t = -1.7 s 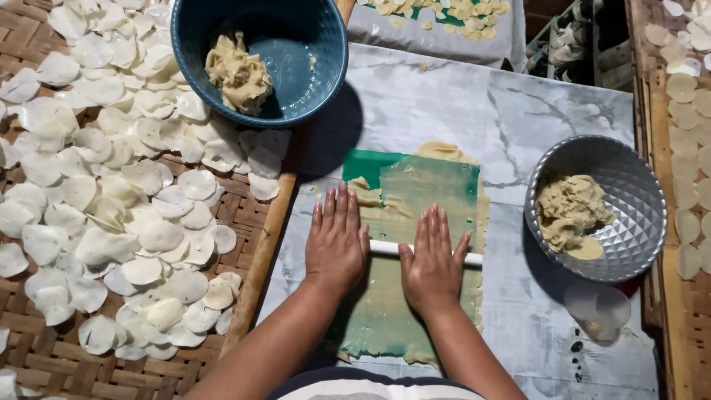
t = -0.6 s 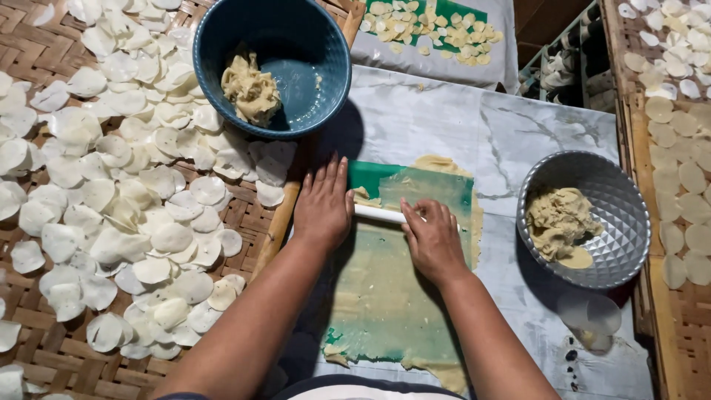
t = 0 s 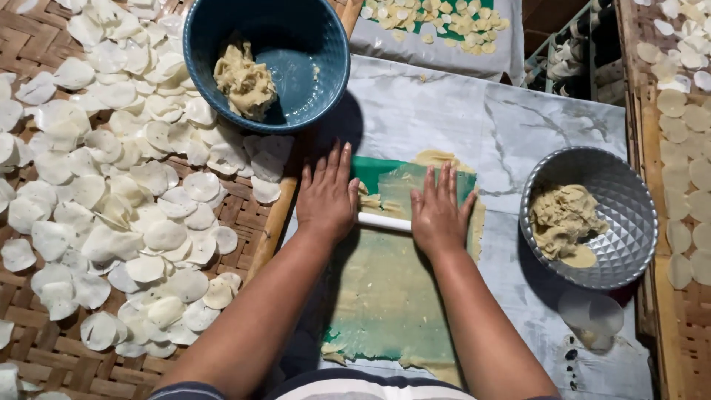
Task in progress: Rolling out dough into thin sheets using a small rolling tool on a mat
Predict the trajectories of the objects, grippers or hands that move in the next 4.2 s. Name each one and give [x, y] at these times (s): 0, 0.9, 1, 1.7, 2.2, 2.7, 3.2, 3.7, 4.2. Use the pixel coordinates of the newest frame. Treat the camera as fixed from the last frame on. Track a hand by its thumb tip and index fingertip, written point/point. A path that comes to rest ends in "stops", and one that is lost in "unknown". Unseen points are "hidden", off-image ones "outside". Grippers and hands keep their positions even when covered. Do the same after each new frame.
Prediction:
white rolling pin: [388, 222] [387, 209] [385, 216] [390, 191] [387, 211] [382, 185] [383, 210] [388, 188] [387, 191]
left hand: [357, 180]/[345, 146] [363, 169]/[349, 139] [358, 185]/[346, 146] [362, 159]/[355, 155] [352, 202]/[341, 165] [353, 159]/[347, 140] [353, 193]/[348, 161] [363, 149]/[357, 144] [362, 158]/[353, 138]
right hand: [414, 187]/[431, 167] [405, 175]/[425, 147] [404, 198]/[422, 169] [397, 160]/[413, 134] [395, 217]/[415, 186] [397, 191]/[402, 179] [401, 214]/[414, 184] [409, 157]/[422, 126] [406, 177]/[422, 147]

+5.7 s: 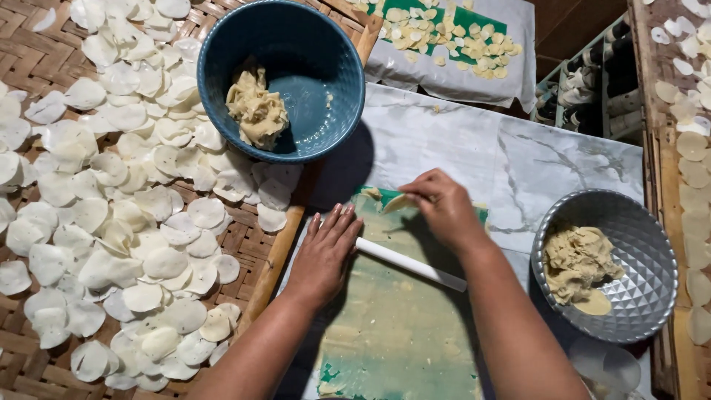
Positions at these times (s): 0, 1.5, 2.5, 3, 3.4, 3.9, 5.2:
white rolling pin: [394, 258] [392, 205] [388, 234] [384, 241] [388, 226] [388, 231] [397, 203]
left hand: [357, 248]/[362, 220] [368, 183]/[355, 178] [364, 234]/[365, 201] [373, 222]/[364, 189] [376, 192]/[366, 157] [366, 218]/[353, 186] [379, 164]/[371, 147]
right hand: [409, 200]/[404, 192] [408, 194]/[436, 171] [430, 248]/[429, 234] [423, 237]/[440, 210] [421, 206]/[444, 179] [413, 223]/[435, 197] [416, 204]/[415, 197]

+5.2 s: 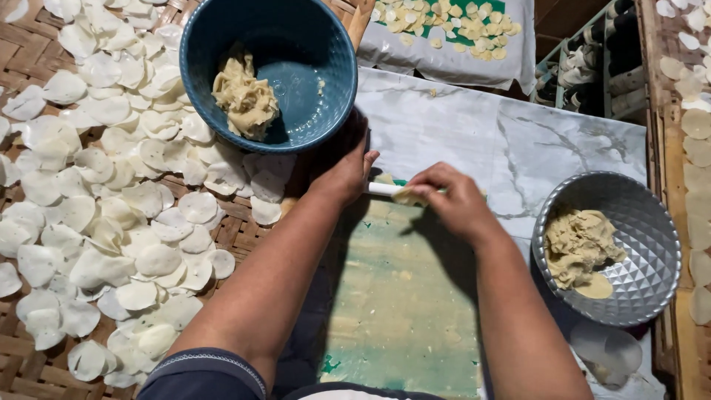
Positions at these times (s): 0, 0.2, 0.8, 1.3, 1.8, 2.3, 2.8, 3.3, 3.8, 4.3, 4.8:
white rolling pin: [394, 191] [399, 189] [396, 189] [382, 196] [380, 214] [377, 223] [384, 205] [381, 204] [383, 259] [403, 320] [403, 377]
flat scrap of dough: [409, 196] [374, 221] [378, 220] [378, 220] hidden hidden hidden hidden hidden hidden hidden
left hand: [374, 151]/[366, 133] [376, 148]/[371, 129] [362, 192]/[362, 179] [365, 202]/[363, 180] [355, 187]/[347, 162] [354, 202]/[344, 170] [366, 164]/[357, 159] [360, 170]/[352, 159] [351, 254]/[346, 216] [387, 288]/[369, 246] [357, 375]/[362, 355]
right hand: [414, 192]/[412, 184] [377, 217]/[375, 211] [448, 194]/[442, 185] [418, 216]/[411, 193] [402, 196]/[411, 168] [397, 216]/[415, 185] [406, 173]/[432, 143] [403, 183]/[425, 152] [424, 284]/[415, 261] [434, 304]/[443, 272] outside/[443, 376]

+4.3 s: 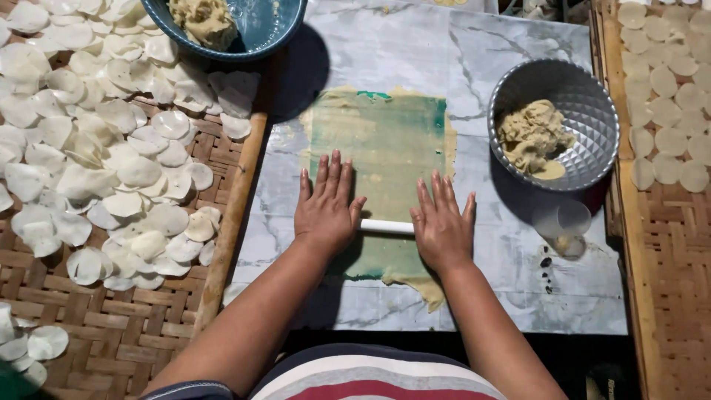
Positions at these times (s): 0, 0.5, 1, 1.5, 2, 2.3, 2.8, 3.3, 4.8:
white rolling pin: [384, 227] [387, 270] [417, 207] [412, 187] [416, 165] [414, 163] [415, 153] [415, 136] [421, 151]
left hand: [367, 196]/[348, 163] [345, 273]/[348, 256] [393, 209]/[383, 175] [393, 203]/[379, 168] [396, 134]/[380, 105] [401, 183]/[391, 147] [404, 147]/[390, 117] [403, 114]/[390, 87] [395, 176]/[395, 144]
right hand: [412, 209]/[419, 182] [431, 288]/[421, 263] [431, 212]/[455, 180] [437, 200]/[462, 168] [438, 143]/[457, 112] [465, 176]/[480, 147] [444, 160]/[469, 128] [439, 134]/[464, 104] [586, 154]/[588, 147]

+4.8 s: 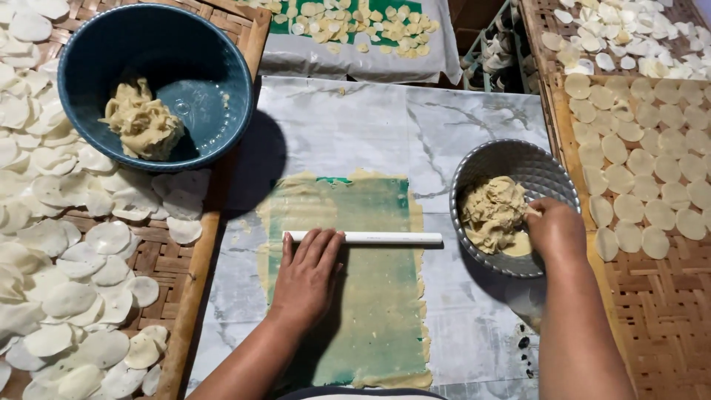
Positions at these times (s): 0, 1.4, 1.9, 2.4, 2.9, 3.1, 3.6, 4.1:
white rolling pin: [363, 238] [368, 209] [374, 203] [370, 208] [369, 212] [368, 219] [367, 189] [368, 194]
small pinch of dough: [531, 211] hidden hidden [387, 177] stops
left hand: [339, 266]/[336, 233] [331, 214]/[342, 201] [351, 192]/[341, 166] [350, 205]/[339, 176] [347, 218]/[343, 184] [334, 224]/[341, 206] [341, 191]/[354, 180] [357, 198]/[353, 168]
right hand: [531, 218]/[533, 211] [410, 195]/[412, 186] [397, 179]/[412, 162] [403, 196]/[418, 171] [407, 203]/[416, 178] [407, 209]/[417, 183] [409, 180]/[416, 160] [404, 191]/[418, 167]

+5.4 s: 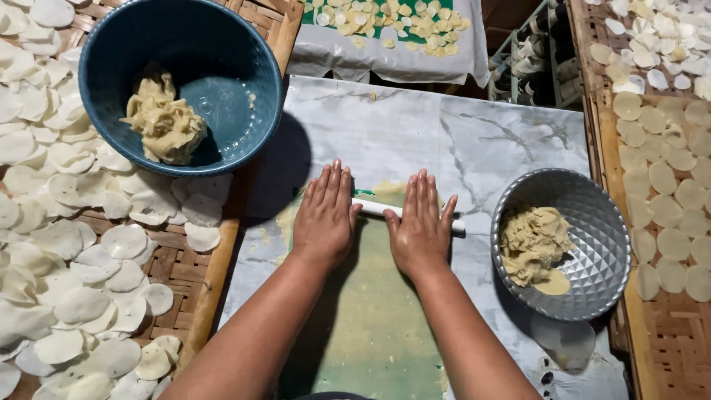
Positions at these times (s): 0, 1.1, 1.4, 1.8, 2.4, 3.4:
white rolling pin: [388, 211] [349, 315] [376, 331] [363, 380] [314, 325] [310, 272]
left hand: [362, 204]/[346, 171] [299, 272]/[290, 244] [346, 311]/[333, 272] [309, 385]/[321, 367] [283, 319]/[266, 279] [269, 244]/[253, 206]
right hand: [385, 209]/[413, 180] [389, 308]/[395, 275] [407, 327]/[421, 288] [410, 387]/[403, 367] [338, 323]/[362, 282] [348, 258]/[371, 223]

